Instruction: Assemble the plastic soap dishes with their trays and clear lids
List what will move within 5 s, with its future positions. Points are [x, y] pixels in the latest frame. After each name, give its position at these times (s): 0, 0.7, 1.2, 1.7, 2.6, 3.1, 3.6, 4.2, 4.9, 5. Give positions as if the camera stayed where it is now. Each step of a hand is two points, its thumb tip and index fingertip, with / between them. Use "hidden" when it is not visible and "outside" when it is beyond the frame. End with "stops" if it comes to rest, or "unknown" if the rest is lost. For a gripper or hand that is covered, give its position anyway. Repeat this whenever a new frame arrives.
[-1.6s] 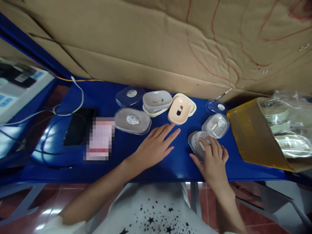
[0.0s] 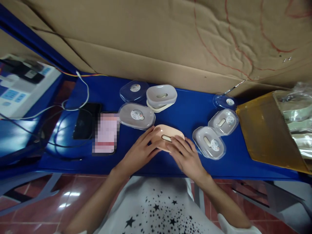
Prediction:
peach soap dish: [167, 138] [164, 143] [166, 143] [167, 145] [175, 142] [168, 142] [162, 141] [199, 107] stops
gray soap dish: [161, 95] [166, 101] [189, 116] [176, 118] [176, 118] [176, 118] [183, 117] [173, 136] [156, 144] [163, 139]
clear lid with sticker: [225, 102] [225, 102] [225, 102] [224, 101] [183, 117] [168, 141] [162, 140] [199, 105] stops
cream soap tray: [159, 107] [159, 107] [159, 107] [159, 107] [159, 107] [159, 107] [159, 107] [159, 107] [166, 121] [167, 122]
left hand: [158, 148]/[164, 142] [157, 154]/[157, 138] [157, 152]/[160, 142] [156, 155]/[161, 145] [164, 151]/[168, 132] [162, 152]/[163, 131] [158, 150]/[156, 135] [167, 150]/[168, 132] [154, 157]/[156, 150] [160, 151]/[163, 144]
right hand: [173, 152]/[166, 145] [171, 112]/[167, 107] [192, 129]/[189, 123] [216, 108]/[219, 94] [187, 129]/[183, 117] [172, 154]/[161, 149] [186, 129]/[183, 122] [186, 149]/[173, 143] [177, 127]/[165, 122] [187, 131]/[175, 122]

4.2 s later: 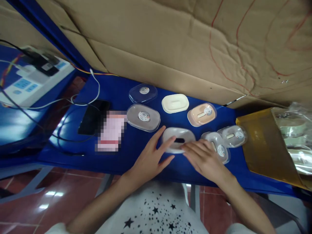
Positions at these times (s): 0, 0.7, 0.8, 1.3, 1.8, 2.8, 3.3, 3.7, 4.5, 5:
gray soap dish: [178, 140] [161, 146] [169, 142] [179, 130] [180, 135] [169, 141] [167, 144] [165, 146] [169, 148] [169, 147]
clear lid with sticker: [143, 93] [143, 93] [143, 93] [143, 93] [143, 93] [143, 93] [142, 94] [172, 112] [170, 147] [170, 146]
cream soap tray: [175, 103] [175, 125] [176, 126] hidden hidden hidden hidden hidden hidden hidden
left hand: [171, 153]/[174, 136] [157, 159]/[160, 152] [164, 154]/[167, 147] [171, 138]/[176, 135] [172, 146]/[176, 133] [160, 152]/[166, 145] [158, 156]/[163, 148] [156, 157]/[163, 147] [159, 157]/[161, 134] [158, 157]/[161, 138]
right hand: [189, 154]/[177, 147] [182, 132]/[171, 126] [191, 137]/[181, 127] [188, 146]/[187, 130] [188, 148]/[182, 140] [175, 157]/[169, 148] [161, 105]/[149, 94] [171, 122]/[170, 106] [173, 161]/[168, 145] [170, 158]/[168, 141]

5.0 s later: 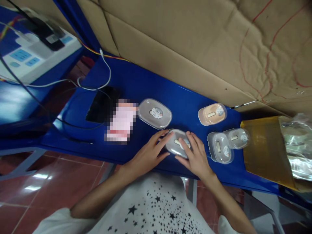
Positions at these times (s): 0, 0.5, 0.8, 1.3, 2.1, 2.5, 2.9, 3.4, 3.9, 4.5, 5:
peach soap dish: [212, 114] [212, 114] [212, 114] [212, 114] [212, 114] [212, 114] [215, 119] [236, 116] stops
gray soap dish: [220, 148] [220, 148] [215, 152] [210, 154] [210, 154] [210, 154] [210, 154] [210, 154] [208, 153] [209, 135] [197, 120]
gray soap dish: [155, 114] [158, 114] [175, 131] [179, 133] [179, 133] [179, 133] [179, 133] [179, 133] [171, 131] [181, 105] [171, 107]
gray soap dish: [178, 143] [191, 101] [191, 101] [191, 101] [191, 101] [191, 101] [192, 103] [208, 105] [214, 104] stops
clear lid with sticker: [221, 148] [221, 148] [216, 151] [198, 125] [196, 130] stops
clear lid with sticker: [156, 112] [157, 113] [172, 130] [163, 105] [158, 109] stops
clear lid with sticker: [213, 113] [213, 113] [213, 113] [213, 113] [220, 118] [234, 113] [238, 118] hidden hidden hidden hidden
clear lid with sticker: [179, 142] [189, 98] [189, 98] [189, 98] [185, 95] [175, 89] stops
left hand: [168, 151]/[174, 134] [156, 129]/[162, 115] [167, 139]/[174, 128] [164, 114]/[165, 102] [187, 101]/[189, 91] [184, 104]/[188, 101] [190, 110]/[189, 108] [205, 113]/[206, 110] [169, 143]/[171, 131] [182, 122]/[185, 116] [188, 134]/[193, 128]
right hand: [178, 153]/[180, 137] [205, 137]/[214, 122] [215, 161]/[225, 146] [199, 138]/[197, 124] [217, 127]/[219, 113] [223, 122]/[222, 114] [215, 126]/[212, 117] [227, 123]/[224, 114] [205, 153]/[205, 146] [214, 149]/[212, 139] [227, 150]/[236, 138]

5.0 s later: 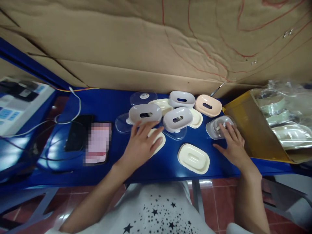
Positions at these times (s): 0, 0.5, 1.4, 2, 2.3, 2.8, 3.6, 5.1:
gray soap dish: [178, 119] [178, 119] [178, 119] [178, 119] [177, 120] [178, 141] [158, 153] [154, 152]
gray soap dish: [220, 127] [201, 140] [194, 114] [195, 118] stops
clear lid with sticker: [175, 132] [175, 132] [175, 132] [175, 132] [175, 132] [175, 132] [175, 132] [153, 151]
clear lid with sticker: [221, 126] [215, 130] [225, 126] stops
cream soap tray: [194, 159] [194, 160] [205, 154] [214, 150] stops
cream soap tray: [153, 140] [153, 140] [153, 140] [152, 147] [154, 146] [157, 154] hidden hidden
left hand: [160, 136]/[164, 129] [188, 170]/[191, 164] [193, 164]/[199, 159] [149, 158]/[159, 147] [148, 148]/[156, 137] [153, 164]/[156, 154] [145, 164]/[148, 151] [148, 165]/[144, 143]
right hand: [215, 140]/[218, 125] [207, 131]/[206, 123] [202, 125]/[197, 117] [215, 148]/[213, 139] [184, 140]/[177, 128] [168, 155]/[162, 145] [160, 168]/[149, 163] [165, 163]/[157, 151]

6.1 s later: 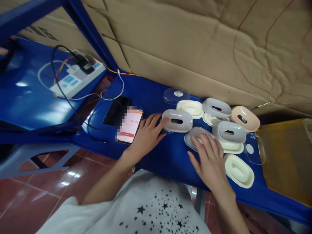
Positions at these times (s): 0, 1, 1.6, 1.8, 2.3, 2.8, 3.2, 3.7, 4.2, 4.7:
gray soap dish: [200, 140] [203, 129] stops
gray soap dish: [176, 121] [171, 157] [195, 158] [197, 152] [178, 149] [176, 140] [175, 139] [171, 149] [173, 150] [175, 150]
clear lid with sticker: [200, 138] [203, 128] stops
clear lid with sticker: [159, 116] [159, 116] [159, 116] [159, 116] [159, 116] [159, 116] [159, 116] [164, 119] [172, 148] [175, 149]
cream soap tray: [190, 109] [190, 109] [178, 132] [165, 148] [173, 138] hidden hidden hidden hidden hidden
left hand: [163, 132]/[168, 119] [173, 127]/[179, 117] [167, 146]/[174, 141] [152, 159]/[162, 158] [160, 154]/[163, 142] [169, 156]/[167, 131] [168, 153]/[170, 130] [166, 129]/[166, 113] [168, 161]/[175, 147] [171, 161]/[176, 147]
right hand: [191, 152]/[192, 136] [176, 171]/[170, 168] [194, 172]/[192, 167] [198, 165]/[196, 161] [179, 162]/[174, 158] [186, 153]/[174, 142] [184, 151]/[174, 142] [181, 163]/[179, 151] [181, 163]/[177, 151] [186, 163]/[182, 153]

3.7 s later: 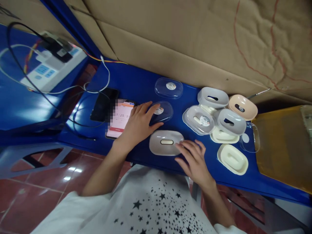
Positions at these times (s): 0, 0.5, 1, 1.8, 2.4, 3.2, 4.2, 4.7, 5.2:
gray soap dish: [167, 143] [169, 143] [170, 143] [171, 140] [171, 140] [161, 112] stops
clear lid with sticker: [158, 112] [167, 142] [170, 143] [172, 139] [172, 140] [160, 110] stops
clear lid with sticker: [169, 88] [169, 88] [169, 88] [169, 88] [169, 88] [169, 88] [186, 136] [159, 137] [161, 131]
cream soap tray: [233, 159] [233, 159] [233, 159] [233, 159] [233, 159] [233, 159] [187, 148] stops
cream soap tray: [224, 136] [224, 136] [224, 136] [224, 136] [224, 136] [224, 136] [224, 136] [221, 145] [220, 149]
left hand: [160, 122]/[160, 105] [164, 155]/[170, 140] [166, 155]/[172, 141] [171, 157]/[172, 132] [172, 156]/[173, 135] [166, 108]/[170, 93] [177, 146]/[187, 127] [157, 148]/[159, 132] [158, 144]/[165, 129]
right hand: [177, 156]/[175, 145] [177, 156]/[173, 145] [182, 156]/[177, 147] [183, 153]/[190, 140] [182, 153]/[183, 141] [180, 152]/[183, 136] [206, 157]/[204, 147] [215, 157]/[215, 152] [231, 143]/[235, 133]

